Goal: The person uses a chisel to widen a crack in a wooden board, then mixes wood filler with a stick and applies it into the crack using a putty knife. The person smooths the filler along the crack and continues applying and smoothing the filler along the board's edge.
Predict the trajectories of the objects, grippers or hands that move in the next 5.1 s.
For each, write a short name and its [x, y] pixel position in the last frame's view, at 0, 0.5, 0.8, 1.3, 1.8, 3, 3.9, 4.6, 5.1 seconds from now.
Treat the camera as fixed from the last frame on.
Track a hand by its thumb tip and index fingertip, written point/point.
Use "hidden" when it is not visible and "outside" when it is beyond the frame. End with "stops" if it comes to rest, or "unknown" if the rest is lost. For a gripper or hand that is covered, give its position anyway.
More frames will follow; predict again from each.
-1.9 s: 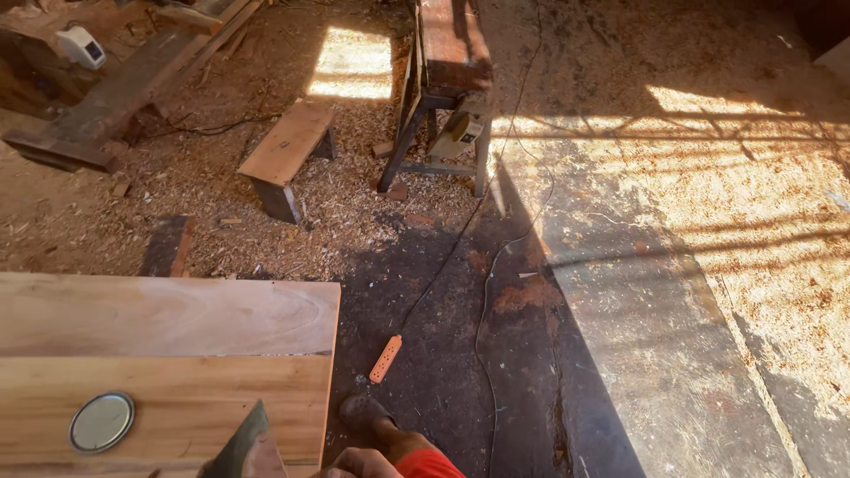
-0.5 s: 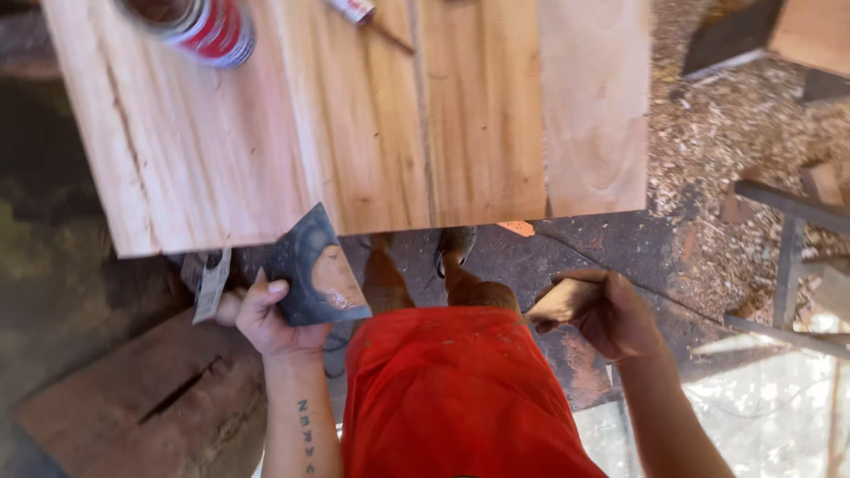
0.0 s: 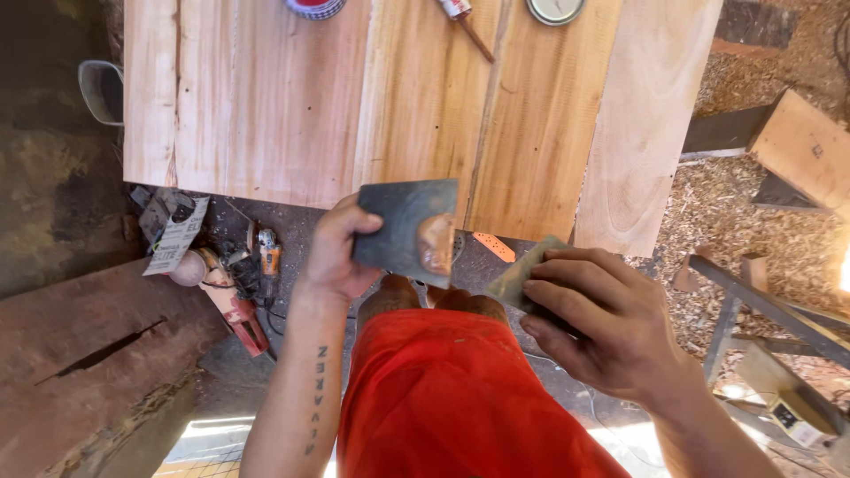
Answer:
wide blue-grey metal scraper with filler blob: [406, 231] [410, 271] [367, 257] [328, 256] [211, 202] [209, 226] [217, 222] [191, 209] [198, 241]
small metal putty scraper: [529, 276] [502, 285] [483, 278] [425, 247] [147, 194] [206, 17] outside [221, 117] [221, 67]
left hand: [369, 220]/[398, 196] [379, 269]/[403, 235] [334, 266]/[350, 222] [300, 280]/[298, 234] [185, 220]/[189, 182] [193, 256]/[192, 222] [197, 252]/[200, 214] [181, 242]/[171, 212] [186, 273]/[182, 240]
right hand: [525, 317]/[532, 289] [515, 302]/[502, 279] [503, 299]/[491, 276] [441, 262]/[424, 242] [179, 237]/[149, 217] [235, 51]/[209, 44] outside [215, 122]/[223, 124] [245, 99]/[219, 89]

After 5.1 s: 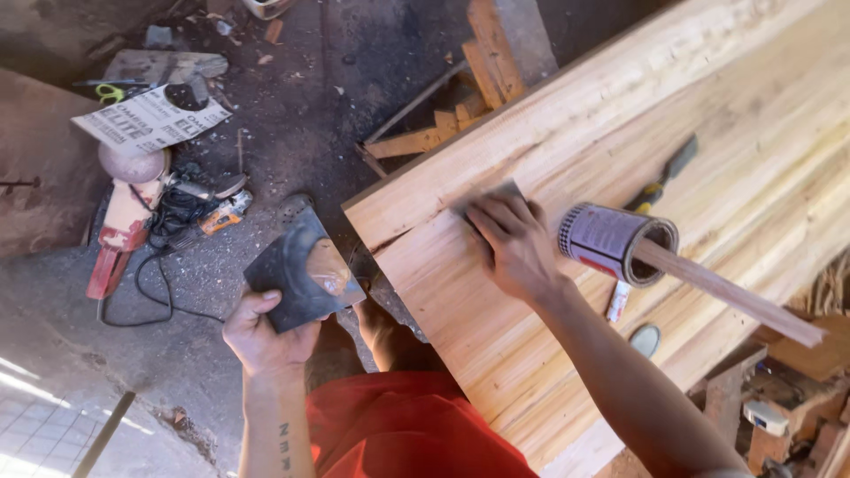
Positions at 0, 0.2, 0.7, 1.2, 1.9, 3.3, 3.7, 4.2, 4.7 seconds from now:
wide blue-grey metal scraper with filler blob: [303, 272] [329, 279] [349, 265] [385, 251] [338, 253] [353, 229] [311, 257] [285, 278] [288, 290]
small metal putty scraper: [487, 204] [499, 203] [455, 258] [448, 274] [532, 162] [474, 200] [472, 262] [478, 224] [468, 209]
left hand: [267, 296]/[283, 250] [289, 305]/[303, 251] [318, 288]/[328, 238] [366, 274]/[367, 232] [311, 277]/[315, 236] [322, 251]/[329, 208] [277, 284]/[283, 236] [253, 308]/[260, 262] [257, 320]/[265, 274]
right hand: [474, 235]/[469, 212] [485, 226]/[477, 209] [449, 266]/[442, 250] [444, 312]/[436, 290] [518, 204]/[510, 182] [464, 202]/[466, 201] [459, 266]/[457, 256] [467, 256]/[464, 232] [453, 246]/[448, 223]

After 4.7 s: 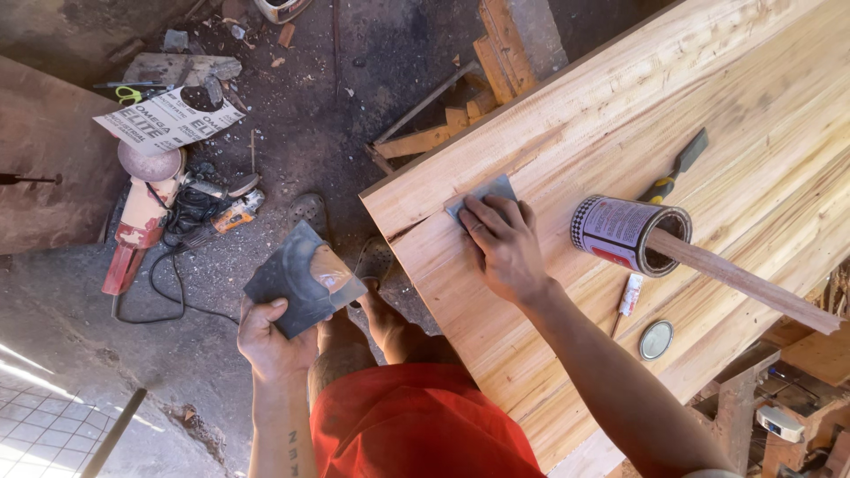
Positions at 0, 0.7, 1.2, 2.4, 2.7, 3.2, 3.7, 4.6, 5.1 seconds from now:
wide blue-grey metal scraper with filler blob: [304, 280] [311, 271] [292, 270] [410, 157] [413, 103] outside outside outside outside
small metal putty scraper: [481, 200] [462, 242] [521, 194] [496, 269] [531, 181] [480, 217] [458, 231] [479, 228] [337, 208]
left hand: [274, 309]/[282, 264] [280, 297]/[287, 252] [260, 295]/[264, 253] [377, 158]/[397, 102] [382, 86]/[413, 59] outside outside outside outside/[606, 4]
right hand: [466, 237]/[461, 214] [454, 246]/[446, 239] [518, 191]/[515, 187] [516, 266]/[493, 261] [531, 184]/[530, 183] [482, 214]/[479, 213] [477, 233]/[459, 230] [494, 238]/[474, 242] [341, 243]/[341, 245]

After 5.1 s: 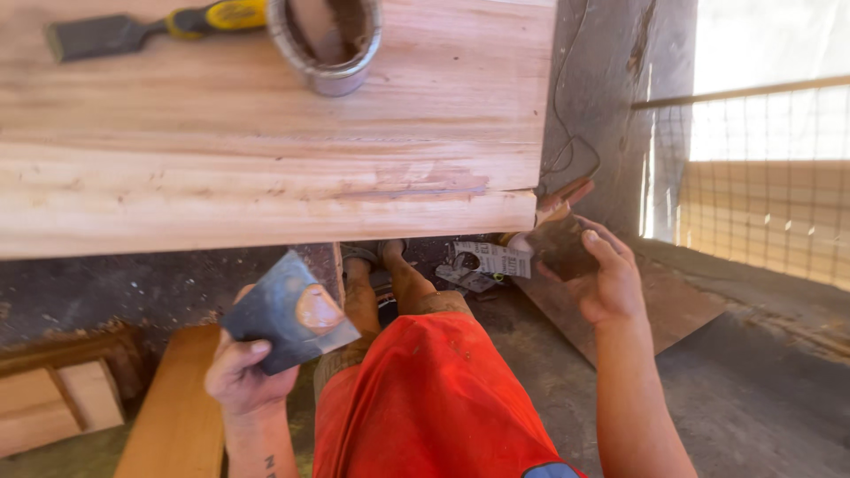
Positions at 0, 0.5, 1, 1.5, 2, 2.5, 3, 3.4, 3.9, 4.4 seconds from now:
wide blue-grey metal scraper with filler blob: [290, 313] [460, 268] [448, 271] [473, 227] [606, 121] [545, 117] [590, 227] [604, 188] [607, 164] [605, 149]
small metal putty scraper: [563, 247] [545, 301] [519, 311] [612, 235] [698, 100] [627, 112] [544, 92] [501, 171] [492, 163] [503, 172]
left hand: [256, 346]/[268, 290] [438, 282]/[442, 237] [417, 281]/[434, 239] [442, 243]/[451, 185] [593, 148]/[595, 113] [555, 147]/[541, 126] [629, 240]/[583, 252] [627, 186]/[618, 205] [635, 172]/[592, 179] [637, 158]/[593, 167]
right hand: [587, 234]/[570, 217] [564, 320]/[548, 289] [505, 346]/[511, 317] [614, 283]/[613, 253] [705, 138]/[688, 110] [642, 89]/[619, 106] [559, 84]/[534, 94] [531, 151]/[517, 166] [521, 143]/[511, 158] [527, 147]/[517, 168]

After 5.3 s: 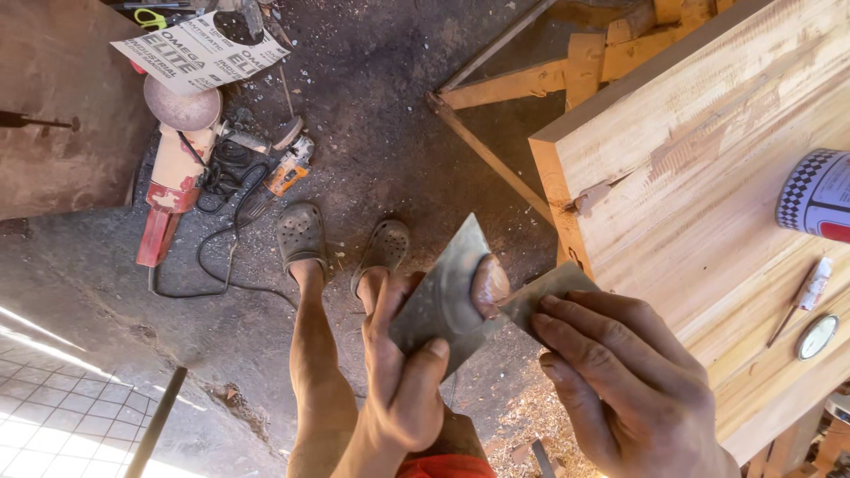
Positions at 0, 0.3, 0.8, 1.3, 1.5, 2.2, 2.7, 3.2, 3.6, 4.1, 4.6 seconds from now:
wide blue-grey metal scraper with filler blob: [449, 300] [480, 290] [426, 261] [424, 280] [425, 278] [400, 277] [413, 273] [423, 272] [457, 251] [535, 243] [629, 214]
small metal putty scraper: [549, 297] [539, 307] [652, 184] [652, 193] [651, 213] [605, 215] [598, 234] [596, 250] [660, 291] [638, 344] [819, 345]
left hand: [437, 346]/[407, 281] [476, 336]/[467, 339] [400, 309]/[397, 251] [400, 317]/[387, 260] [399, 311]/[393, 260] [372, 310]/[368, 255] [386, 310]/[383, 258] [391, 306]/[392, 258] [414, 270]/[433, 214] [487, 243]/[520, 200] [603, 181]/[623, 149]
right hand: [542, 352]/[545, 317] [538, 354]/[532, 325] [621, 235]/[634, 204] [620, 238]/[631, 208] [656, 238]/[653, 218] [609, 226]/[610, 206] [578, 243]/[589, 222] [621, 272]/[619, 254] [704, 316]/[688, 287] [673, 403]/[642, 334] [764, 401]/[822, 350]

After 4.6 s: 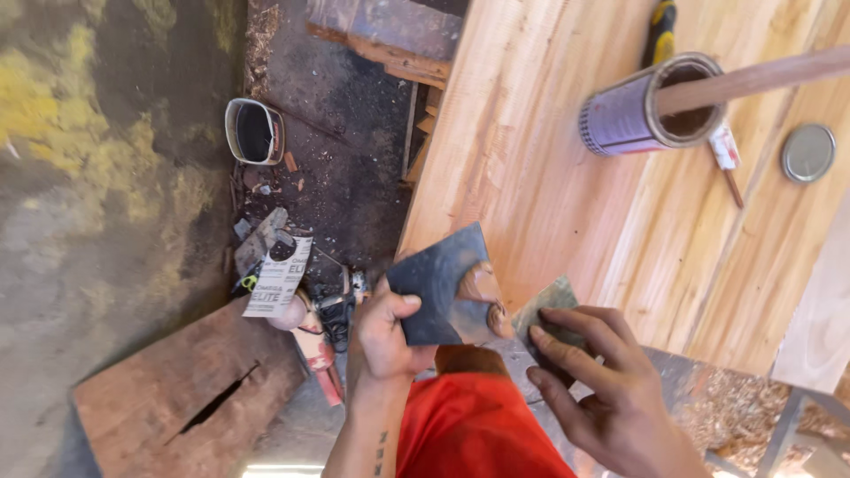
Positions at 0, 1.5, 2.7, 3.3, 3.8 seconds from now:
wide blue-grey metal scraper with filler blob: [445, 291] [490, 89] [477, 91] [511, 109] [497, 97]
small metal putty scraper: [547, 319] [385, 279] [373, 291] [400, 299] [412, 285]
left hand: [406, 302]/[425, 255] [494, 62]/[502, 100] [498, 97]/[474, 96] [539, 97]/[526, 115] [525, 86]/[510, 103]
right hand: [533, 368]/[532, 331] [370, 285]/[385, 281] [364, 303]/[374, 292] [385, 295]/[402, 306] [396, 270]/[414, 291]

